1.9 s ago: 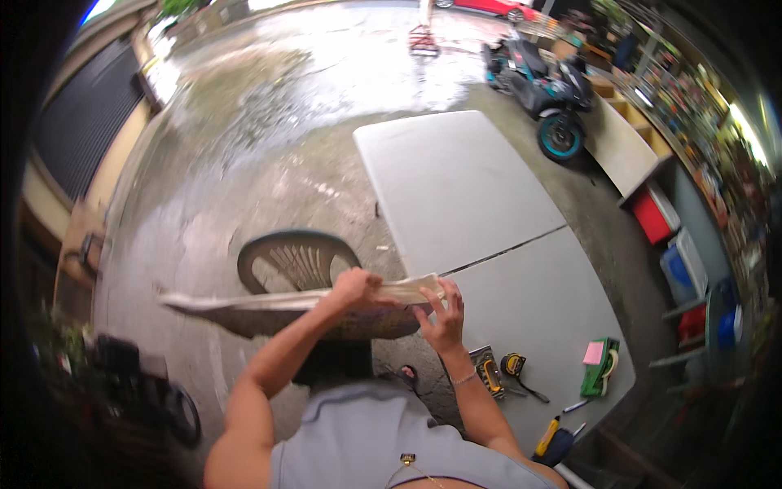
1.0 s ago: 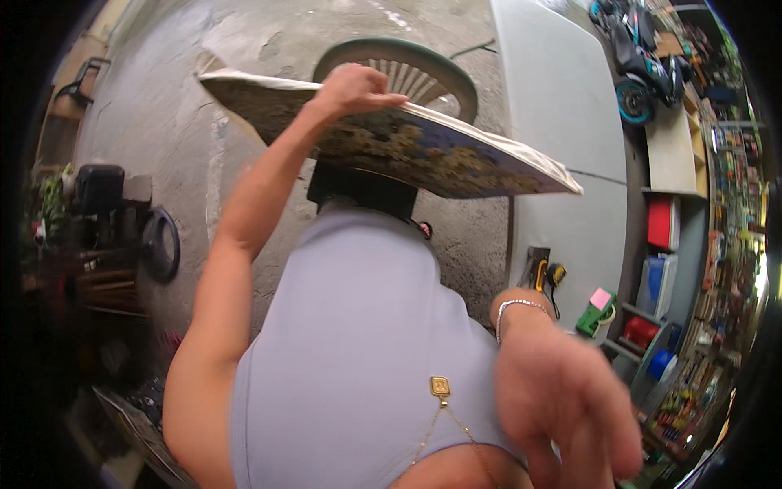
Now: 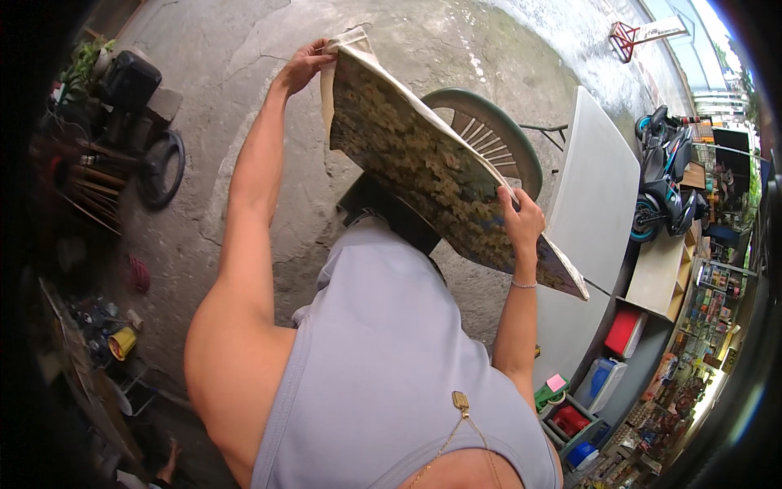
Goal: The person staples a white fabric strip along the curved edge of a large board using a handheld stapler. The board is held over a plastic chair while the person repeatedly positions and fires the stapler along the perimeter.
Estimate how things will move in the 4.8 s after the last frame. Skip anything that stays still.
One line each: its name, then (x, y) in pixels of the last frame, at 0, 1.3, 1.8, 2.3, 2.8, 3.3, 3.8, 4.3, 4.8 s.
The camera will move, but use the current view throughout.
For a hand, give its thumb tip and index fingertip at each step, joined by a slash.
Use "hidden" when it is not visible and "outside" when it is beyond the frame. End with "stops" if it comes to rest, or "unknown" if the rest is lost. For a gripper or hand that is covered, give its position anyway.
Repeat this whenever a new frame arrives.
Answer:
board wrapped in painted canvas: (422, 159) (425, 166) (420, 167) (458, 179) (498, 219) (496, 234) (495, 230) (476, 218) (468, 217)
left hand: (332, 54)/(339, 49) (342, 85)/(339, 79) (326, 88)/(332, 78) (301, 62)/(292, 47) (492, 164)/(472, 152) (473, 140)/(447, 126) (463, 129)/(436, 117) (470, 150)/(443, 137) (467, 146)/(449, 132)
right hand: (500, 189)/(506, 197) (504, 191)/(512, 201) (497, 191)/(507, 199) (487, 186)/(497, 193) (552, 234)/(562, 236) (555, 277)/(561, 272) (557, 274)/(559, 267) (530, 279)/(526, 270) (563, 303)/(576, 295)

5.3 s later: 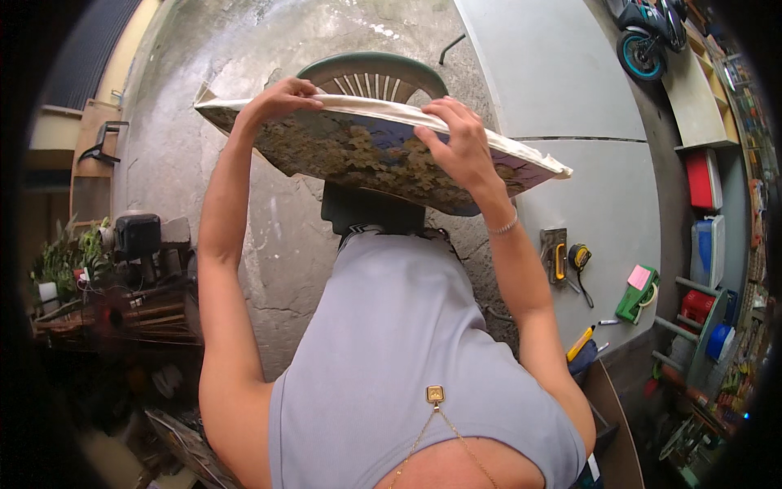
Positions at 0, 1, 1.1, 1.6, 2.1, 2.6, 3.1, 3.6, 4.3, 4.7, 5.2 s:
board wrapped in painted canvas: (373, 149) (336, 144) (334, 149) (334, 150) (335, 155) (373, 156) (380, 155) (366, 150) (342, 158) stops
metal and yellow staple gun: (555, 257) (555, 257) (555, 257) (555, 257) (555, 257) (555, 257) (557, 252) (538, 262) (301, 224) (302, 212) (304, 205)
left hand: (318, 106)/(318, 103) (336, 106)/(333, 100) (335, 109)/(331, 105) (330, 111)/(328, 108) (339, 126)/(328, 126) (331, 121)/(317, 126) (324, 128)/(305, 131) (321, 136)/(302, 136) (323, 175)/(303, 177) stops
right hand: (420, 129)/(426, 111) (345, 104)/(351, 102) (345, 107)/(351, 105) (340, 111)/(351, 110) (339, 123)/(351, 124) (465, 123)/(472, 122) (546, 262)/(561, 259) (527, 264)/(535, 265) (271, 222)/(289, 236) (273, 213)/(289, 225) (276, 209)/(293, 219)

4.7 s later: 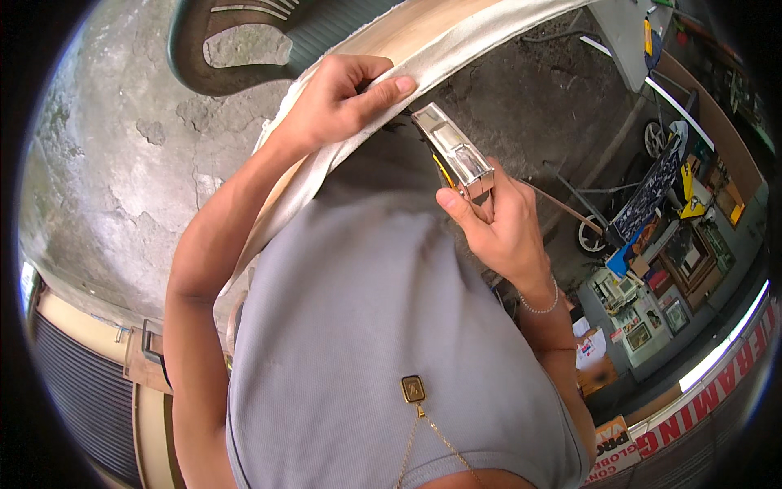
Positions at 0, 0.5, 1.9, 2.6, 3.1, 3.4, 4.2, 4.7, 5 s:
board wrapped in painted canvas: (403, 43) (405, 46) (402, 44) (408, 36) (385, 40) (371, 45) (385, 37) (361, 39) (372, 43)
metal and yellow staple gun: (452, 153) (446, 147) (452, 150) (452, 134) outside outside outside outside (495, 54)
left hand: (414, 83)/(380, 112) (417, 85)/(388, 113) (421, 87)/(393, 114) (417, 74)/(383, 103) (387, 71)/(359, 64) (348, 69)/(324, 72) (306, 51)/(298, 53) (325, 40)/(302, 51) (351, 67)/(334, 77)
right hand: (441, 197)/(459, 181) (439, 190)/(460, 172) (438, 181)/(468, 169) (434, 160)/(463, 163) outside outside outside outside (506, 116)/(526, 77)

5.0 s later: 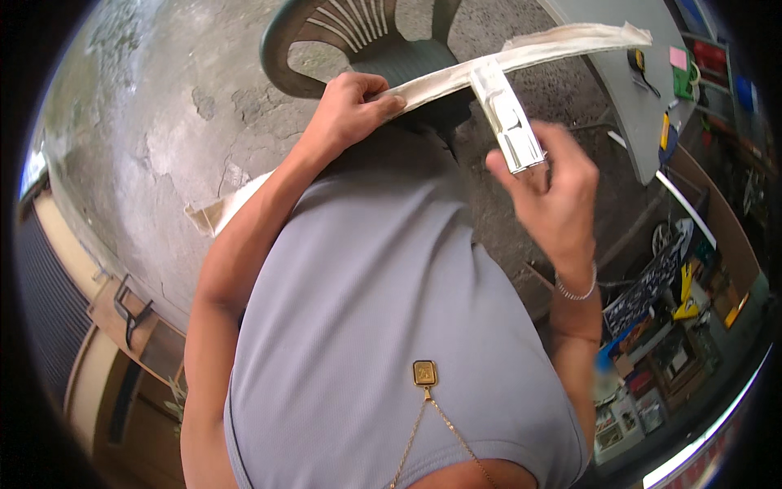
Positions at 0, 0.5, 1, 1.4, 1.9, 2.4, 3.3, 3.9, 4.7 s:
board wrapped in painted canvas: (418, 90) (418, 95) (418, 98) (419, 101) (420, 104) (422, 88) (410, 93) (408, 105) (405, 101)
metal and yellow staple gun: (507, 119) (426, 184) (433, 183) (435, 186) (445, 192) (559, 112) (521, 77) (490, 55) (424, 182)
left hand: (398, 104)/(383, 109) (413, 125)/(399, 139) (415, 134)/(401, 146) (419, 138)/(403, 151) (420, 143)/(407, 155) (416, 112)/(403, 116) (362, 94)/(356, 96) (385, 118)/(370, 121) (401, 137)/(380, 155)
right hand: (502, 162)/(520, 133) (408, 217)/(438, 214) (410, 212)/(441, 213) (412, 209)/(445, 217) (420, 210)/(452, 221) (500, 159)/(529, 157) (397, 2)/outside (489, 80)/(514, 45) (404, 212)/(432, 213)

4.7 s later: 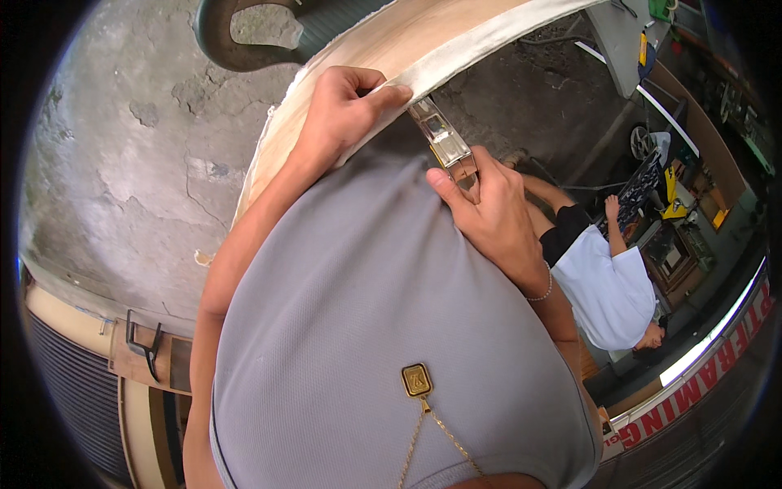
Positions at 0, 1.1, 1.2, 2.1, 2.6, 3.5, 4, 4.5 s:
board wrapped in painted canvas: (401, 51) (394, 55) (393, 55) (389, 46) (400, 46) (385, 45) (377, 65) (374, 63)
metal and yellow staple gun: (444, 139) (447, 141) (449, 141) outside hidden hidden (473, 79) (432, 152)
left hand: (405, 93)/(384, 116) (404, 97)/(387, 120) (405, 97)/(388, 120) (359, 86)/(348, 90) (327, 59)/(307, 65) (317, 63)/(307, 62) (370, 98)/(353, 112) (385, 106)/(367, 125)
right hand: (432, 178)/(456, 169) (431, 168)/(458, 161) (429, 165)/(459, 160) outside outside outside (480, 130)/(503, 77) (426, 200)/(448, 175)

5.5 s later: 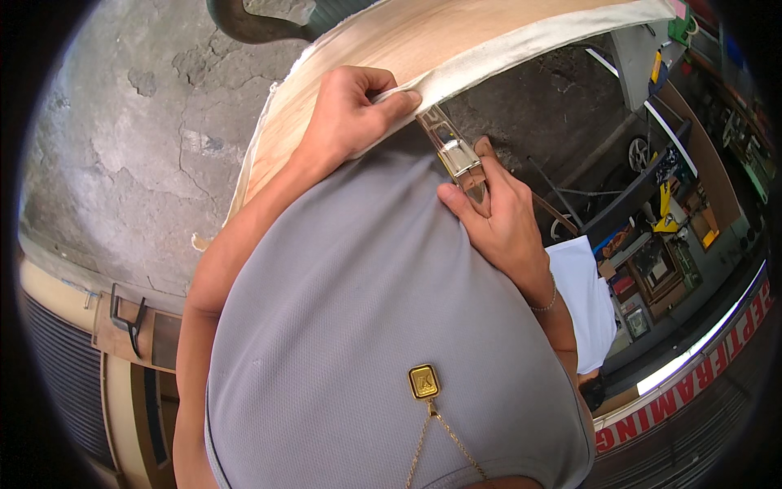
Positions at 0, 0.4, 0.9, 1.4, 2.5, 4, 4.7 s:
board wrapped in painted canvas: (403, 51) (409, 49) (422, 44) (423, 43) (388, 55) stops
metal and yellow staple gun: (453, 150) (448, 139) outside outside (487, 67) (434, 157) (435, 144)
left hand: (413, 98)/(393, 116) (409, 87)/(385, 107) (388, 77)/(361, 71) (332, 70)/(324, 66) (372, 92)/(352, 95) (389, 111)/(364, 132) (382, 96)/(351, 119)
right hand: (440, 188)/(466, 170) (428, 178)/(459, 166) outside outside (502, 119)/(536, 69) (423, 194)/(455, 183) (420, 183)/(448, 170)

